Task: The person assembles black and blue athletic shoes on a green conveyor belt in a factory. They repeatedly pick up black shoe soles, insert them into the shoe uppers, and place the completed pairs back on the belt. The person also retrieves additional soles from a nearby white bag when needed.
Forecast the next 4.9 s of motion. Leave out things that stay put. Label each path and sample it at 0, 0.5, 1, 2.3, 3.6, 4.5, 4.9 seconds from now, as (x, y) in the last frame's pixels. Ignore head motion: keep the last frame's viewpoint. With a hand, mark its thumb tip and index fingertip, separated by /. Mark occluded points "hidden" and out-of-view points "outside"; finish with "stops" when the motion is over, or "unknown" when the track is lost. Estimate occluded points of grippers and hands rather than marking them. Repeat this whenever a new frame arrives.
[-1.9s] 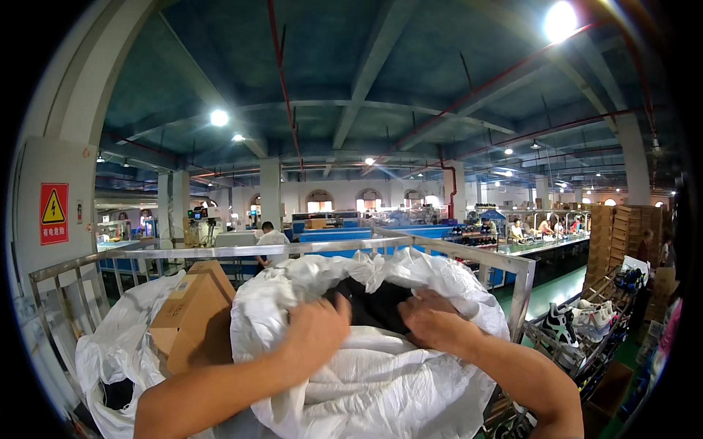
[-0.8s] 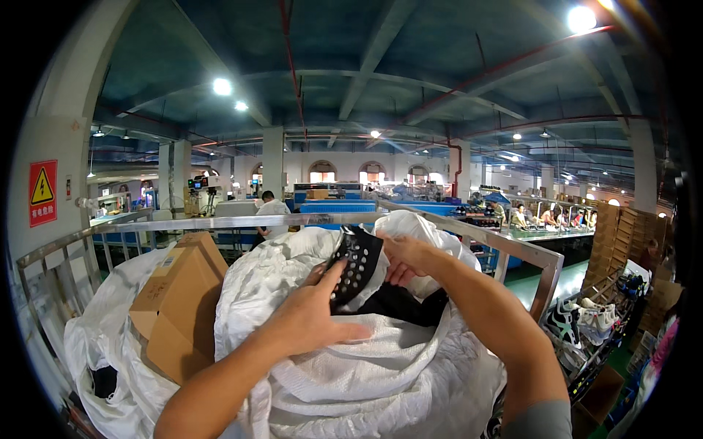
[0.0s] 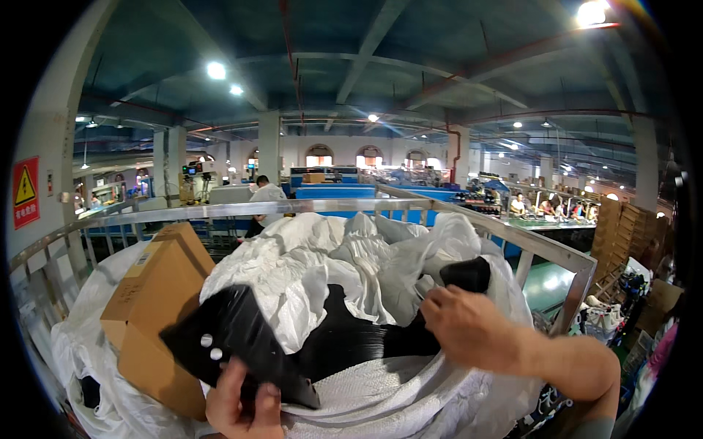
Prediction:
black perforated shoe insert: (236, 344) (265, 345) (278, 331) (249, 147) (88, 424) hidden hidden
stack of black shoe inserts: (415, 335) (433, 331) (419, 324) (383, 230) hidden hidden hidden
large white woven bag: (362, 329) (386, 329) (386, 329) (386, 329) (386, 329) hidden hidden
left hand: (292, 384)/(280, 358) (302, 392)/(303, 382) (292, 367)/(303, 373) (325, 185)/(275, 163) unknown
right hand: (460, 332)/(462, 315) (451, 338)/(448, 315) (438, 342)/(452, 315) (429, 201)/(387, 113) outside unknown

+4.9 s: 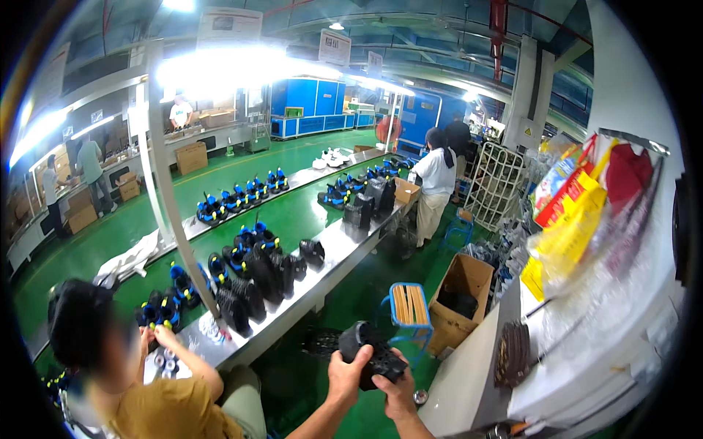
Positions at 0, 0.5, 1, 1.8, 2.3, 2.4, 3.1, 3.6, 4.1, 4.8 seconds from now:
black perforated shoe insert: (322, 342) (363, 240) (338, 232) (325, 218) (337, 217) (339, 208) (335, 195) (340, 233) (339, 227) (324, 210)
stack of black shoe inserts: (371, 353) (405, 249) (412, 197) (376, 202) (376, 193) stops
left hand: (367, 348)/(356, 351) (386, 245)/(383, 248) (336, 240)/(335, 233) (324, 222)/(324, 220) (333, 220)/(332, 218) (332, 213)/(332, 207) (323, 198)/(317, 205) (327, 226)/(332, 233) (326, 221)/(331, 226) (307, 213)/(315, 213)
right hand: (375, 379)/(391, 351) (419, 256)/(413, 251) (422, 199)/(419, 197) (378, 206)/(383, 199) (376, 215)/(381, 213) (381, 212)/(386, 210) (344, 197)/(342, 191) (332, 203)/(336, 198) (336, 215)/(337, 214) (333, 210)/(340, 208)

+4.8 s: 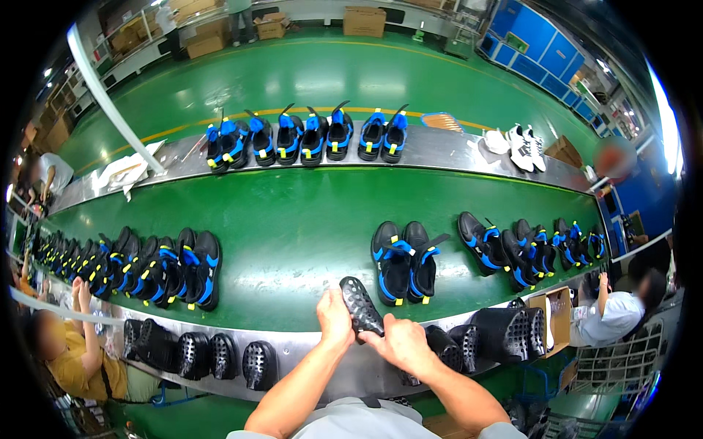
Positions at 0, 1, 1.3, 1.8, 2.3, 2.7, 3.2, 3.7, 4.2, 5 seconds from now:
black perforated shoe insert: (464, 348) (464, 348) (464, 348) (468, 351) (435, 315) (414, 289) hidden hidden hidden hidden
black and blue athletic shoe: (390, 261) (377, 253) (363, 257) (363, 257) (363, 257) (363, 257) (363, 257) (363, 257) (359, 264) (362, 265)
black and blue athletic shoe: (420, 261) (420, 261) (420, 261) (420, 261) (420, 261) (405, 260) (400, 249) (398, 253) (410, 249) (410, 249)
left hand: (329, 282)/(345, 293) (380, 257)/(375, 255) (355, 240)/(356, 224) (420, 286)/(425, 282) (439, 281)/(425, 268) (398, 254)/(404, 247) (408, 259)/(405, 250) (373, 278)/(367, 274) (356, 274)/(352, 254) (351, 280)/(351, 274)
right hand: (361, 338)/(391, 332) (374, 272)/(374, 274) (494, 302)/(490, 306) (461, 382)/(478, 376) (444, 325)/(449, 332) (425, 288)/(431, 297) (406, 274)/(409, 272) (405, 280)/(421, 270) (395, 271)/(401, 249) (390, 263)/(383, 259)

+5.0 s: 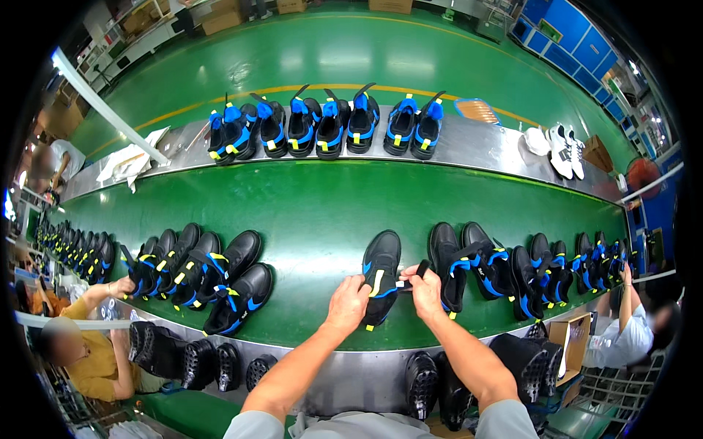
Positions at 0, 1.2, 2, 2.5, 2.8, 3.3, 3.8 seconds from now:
black and blue athletic shoe: (380, 277) (366, 288) (335, 342) (326, 344) (318, 301) (300, 296) (300, 296)
black and blue athletic shoe: (446, 267) (446, 267) (446, 267) (446, 267) (446, 267) (410, 270) (409, 273)
left hand: (366, 297)/(367, 291) (349, 312)/(349, 292) (314, 323)/(338, 305) (312, 326)/(334, 309) (289, 316)/(292, 288) (398, 290)/(391, 273) (398, 295)/(387, 286)
right hand: (411, 279)/(403, 274) (382, 292)/(381, 284) (342, 326)/(350, 333) (332, 329)/(343, 334) (407, 283)/(419, 284) (419, 290)/(421, 262) (412, 292)/(406, 278)

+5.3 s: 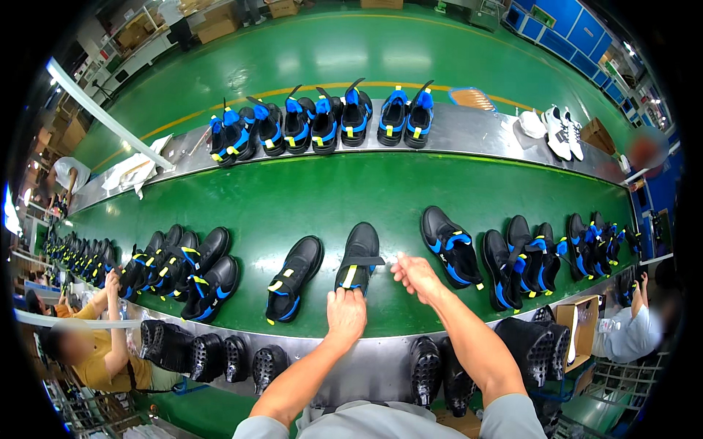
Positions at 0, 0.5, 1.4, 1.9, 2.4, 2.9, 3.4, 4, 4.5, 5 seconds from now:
black perforated shoe insert: hidden hidden (484, 360) (484, 360) (484, 360) (496, 364) (455, 294) hidden hidden hidden
black and blue athletic shoe: (293, 279) (293, 279) (279, 271) (252, 275) stops
black and blue athletic shoe: (357, 261) (351, 269) (311, 272) (284, 272) stops
black and blue athletic shoe: (450, 247) (450, 247) (450, 247) (435, 246) (394, 253) stops
black and blue athletic shoe: (500, 270) (500, 270) (500, 270) (483, 261) (445, 253) (445, 253) (438, 243) (439, 246) (432, 239) (409, 260)
left hand: (363, 302)/(357, 299) (347, 298)/(341, 302) (279, 274)/(259, 268) (459, 301)/(459, 274) (399, 312)/(399, 302) (413, 331)/(413, 325) (446, 266)/(428, 244) (436, 248)/(433, 243) (440, 243)/(438, 232) (242, 362)/(240, 359)
right hand: (398, 259)/(394, 272) (362, 281)/(367, 294) (332, 302)/(331, 289) (481, 289)/(486, 285) (496, 316)/(499, 323) (489, 394)/(501, 396) (459, 310)/(464, 321) (431, 280)/(440, 269) (438, 273)/(441, 271) (440, 315)/(442, 308)

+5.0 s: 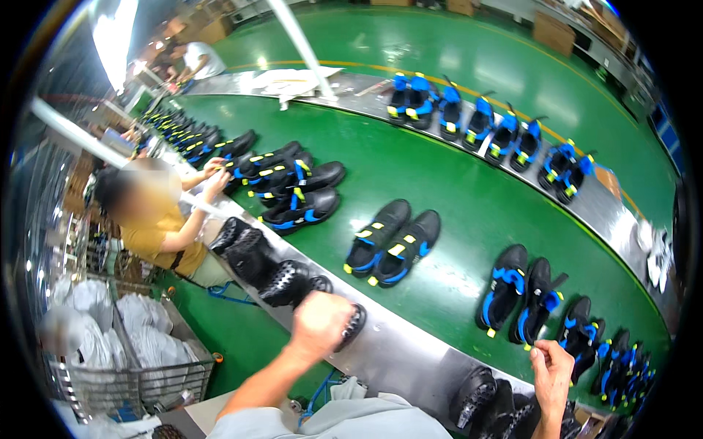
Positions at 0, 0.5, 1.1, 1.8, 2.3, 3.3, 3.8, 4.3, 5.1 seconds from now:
black perforated shoe insert: (227, 236) (224, 239) (426, 305) (491, 320) hidden hidden hidden hidden hidden
black perforated shoe insert: hidden hidden hidden hidden hidden (559, 432) (559, 432) (559, 432) (539, 420)
black and blue athletic shoe: (502, 288) (502, 288) (502, 288) (495, 274) (478, 277) (461, 261) stops
black and blue athletic shoe: (535, 302) (535, 302) (535, 302) (535, 302) (535, 302) (518, 288) (490, 272) stops
black and blue athletic shoe: (571, 327) (571, 327) (571, 327) (571, 327) (571, 327) (571, 327) (571, 327) (533, 308) (538, 297)
black and blue athletic shoe: (590, 344) (590, 344) (590, 344) (590, 344) (590, 344) (590, 344) (590, 344) (559, 313) (555, 314)
left hand: (346, 313)/(347, 310) (236, 265)/(224, 255) (398, 334)/(395, 308) (495, 283)/(492, 259) (497, 283)/(489, 280) (448, 270)/(450, 259) (436, 272)/(440, 260) (505, 324)/(516, 300) (522, 356)/(532, 337)
right hand: (534, 353)/(538, 349) (482, 338)/(483, 332) (414, 322)/(409, 321) (492, 337)/(499, 349) (478, 300)/(487, 303) (516, 314)/(533, 303) (538, 327)/(544, 329) (532, 328)/(543, 328) outside

